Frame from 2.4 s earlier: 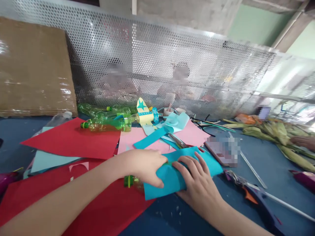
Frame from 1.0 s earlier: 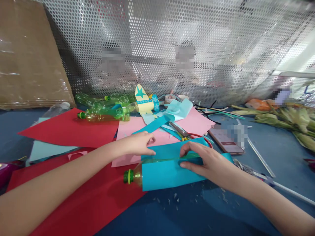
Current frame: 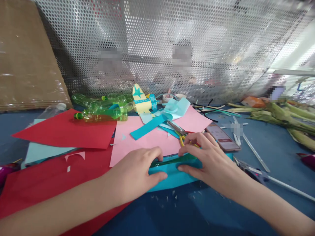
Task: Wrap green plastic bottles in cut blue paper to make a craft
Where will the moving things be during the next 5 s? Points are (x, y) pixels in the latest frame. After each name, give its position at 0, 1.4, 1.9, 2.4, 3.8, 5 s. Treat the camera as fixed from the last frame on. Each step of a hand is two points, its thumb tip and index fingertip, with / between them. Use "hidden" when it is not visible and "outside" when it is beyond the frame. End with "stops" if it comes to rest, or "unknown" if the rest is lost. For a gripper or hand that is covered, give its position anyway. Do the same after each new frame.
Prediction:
green plastic bottle: (165, 163) (147, 172) (144, 173) hidden (186, 158) (183, 161)
large blue paper sheet: (175, 173) (175, 174) (171, 173) (182, 173) (186, 168) (185, 170)
left hand: (163, 175)/(161, 165) (153, 172)/(150, 167) (150, 170)/(151, 176) (180, 189)/(173, 155) (176, 166)/(177, 155) (174, 166)/(180, 157)
right hand: (181, 163)/(181, 158) (183, 166)/(177, 166) (185, 167)/(175, 167) (182, 168)/(174, 167) (195, 165)/(191, 151) (192, 163)/(187, 156)

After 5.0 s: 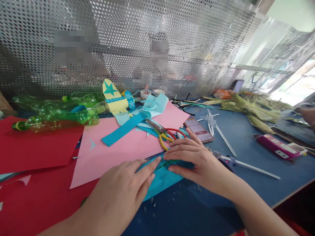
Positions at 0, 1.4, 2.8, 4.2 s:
green plastic bottle: (160, 166) (106, 196) (134, 189) (36, 215)
large blue paper sheet: (162, 177) (148, 186) (152, 182) (142, 172)
left hand: (151, 174)/(159, 161) (119, 191)/(121, 189) (143, 200)/(143, 165) (137, 190)/(139, 156)
right hand: (169, 167)/(163, 161) (171, 168)/(166, 172) (175, 174)/(164, 178) (162, 200)/(155, 167)

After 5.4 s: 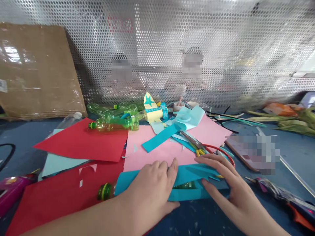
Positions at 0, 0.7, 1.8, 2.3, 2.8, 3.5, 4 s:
green plastic bottle: (108, 191) (173, 163) (187, 177) (191, 173) (194, 177) (152, 178) (149, 153)
large blue paper sheet: (178, 178) (175, 167) (186, 169) (195, 169) (193, 169) (172, 191) (191, 188)
left hand: (176, 205)/(177, 162) (170, 186)/(166, 150) (180, 191)/(175, 156) (185, 176)/(189, 155) (182, 180)/(187, 157) (167, 150)/(162, 134) (159, 156)/(155, 129)
right hand: (204, 177)/(196, 160) (212, 171)/(213, 144) (199, 178)/(186, 164) (201, 168)/(189, 159) (199, 168)/(187, 160) (196, 169)/(190, 155) (213, 163)/(203, 156)

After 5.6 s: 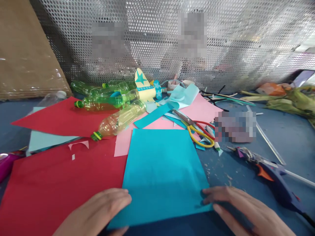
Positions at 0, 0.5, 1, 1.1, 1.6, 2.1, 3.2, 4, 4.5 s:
green plastic bottle: (120, 121) (120, 121) (120, 121) (120, 121) (140, 119) (142, 134) (141, 139) (148, 161) (102, 188)
large blue paper sheet: (164, 172) (163, 167) (160, 178) (159, 177) (163, 182) (163, 182) (165, 187) (168, 196) (168, 200)
right hand: (214, 204)/(207, 199) (202, 184)/(204, 169) (217, 200)/(190, 193) (214, 196)/(188, 188) (213, 193)/(200, 175) (153, 127)/(151, 119) (150, 138)/(153, 133) (160, 167)/(160, 147) (173, 171)/(169, 167)

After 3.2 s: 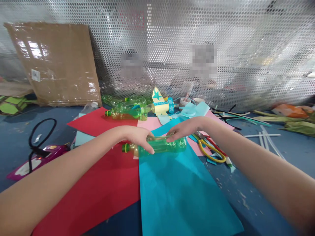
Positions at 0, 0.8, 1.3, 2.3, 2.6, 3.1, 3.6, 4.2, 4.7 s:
green plastic bottle: (158, 145) (165, 164) (132, 176) hidden hidden (126, 226) outside (142, 184) (176, 185)
large blue paper sheet: (180, 187) (183, 195) (184, 197) (180, 207) (181, 210) (191, 219) (191, 226) (187, 138) (221, 136)
left hand: (155, 155)/(155, 142) (159, 170)/(159, 154) (157, 184)/(167, 177) (163, 211)/(164, 163) (155, 216)/(168, 182) (159, 229)/(173, 199) outside/(181, 217) (167, 149)/(161, 138) (201, 159)/(189, 124)
right hand: (166, 144)/(167, 141) (174, 172)/(174, 154) (188, 173)/(184, 170) (186, 202)/(179, 176) (199, 206)/(186, 189) (207, 235)/(193, 195) outside/(192, 200) (214, 144)/(197, 140) (199, 129)/(189, 130)

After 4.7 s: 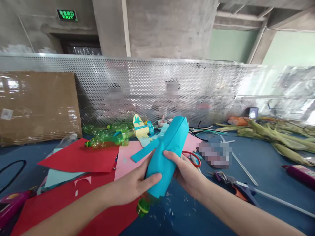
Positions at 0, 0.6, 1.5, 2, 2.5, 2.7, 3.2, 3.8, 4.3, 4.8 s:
green plastic bottle: (146, 203) (151, 199) (152, 181) (153, 182) (157, 175) (155, 174) (153, 181) (145, 190) (145, 195) (148, 192)
large blue paper sheet: (167, 154) (166, 152) (155, 141) (152, 146) (154, 142) (154, 140) (157, 140) (156, 146) (171, 154) (170, 154)
left hand: (164, 174)/(160, 146) (174, 165)/(172, 149) (164, 146)/(165, 147) (159, 151)/(161, 151) (159, 158)/(155, 142) (158, 154)/(155, 142) (159, 159)/(160, 148) (159, 164)/(158, 154) (168, 180)/(164, 146) (169, 174)/(171, 153)
right hand: (163, 150)/(160, 151) (163, 147)/(157, 148) (159, 168)/(155, 164) (161, 168)/(152, 163) (167, 164)/(159, 162) (166, 165)/(159, 163) (167, 171)/(156, 167) (171, 162)/(167, 161) (176, 145)/(170, 142) (173, 144)/(169, 143)

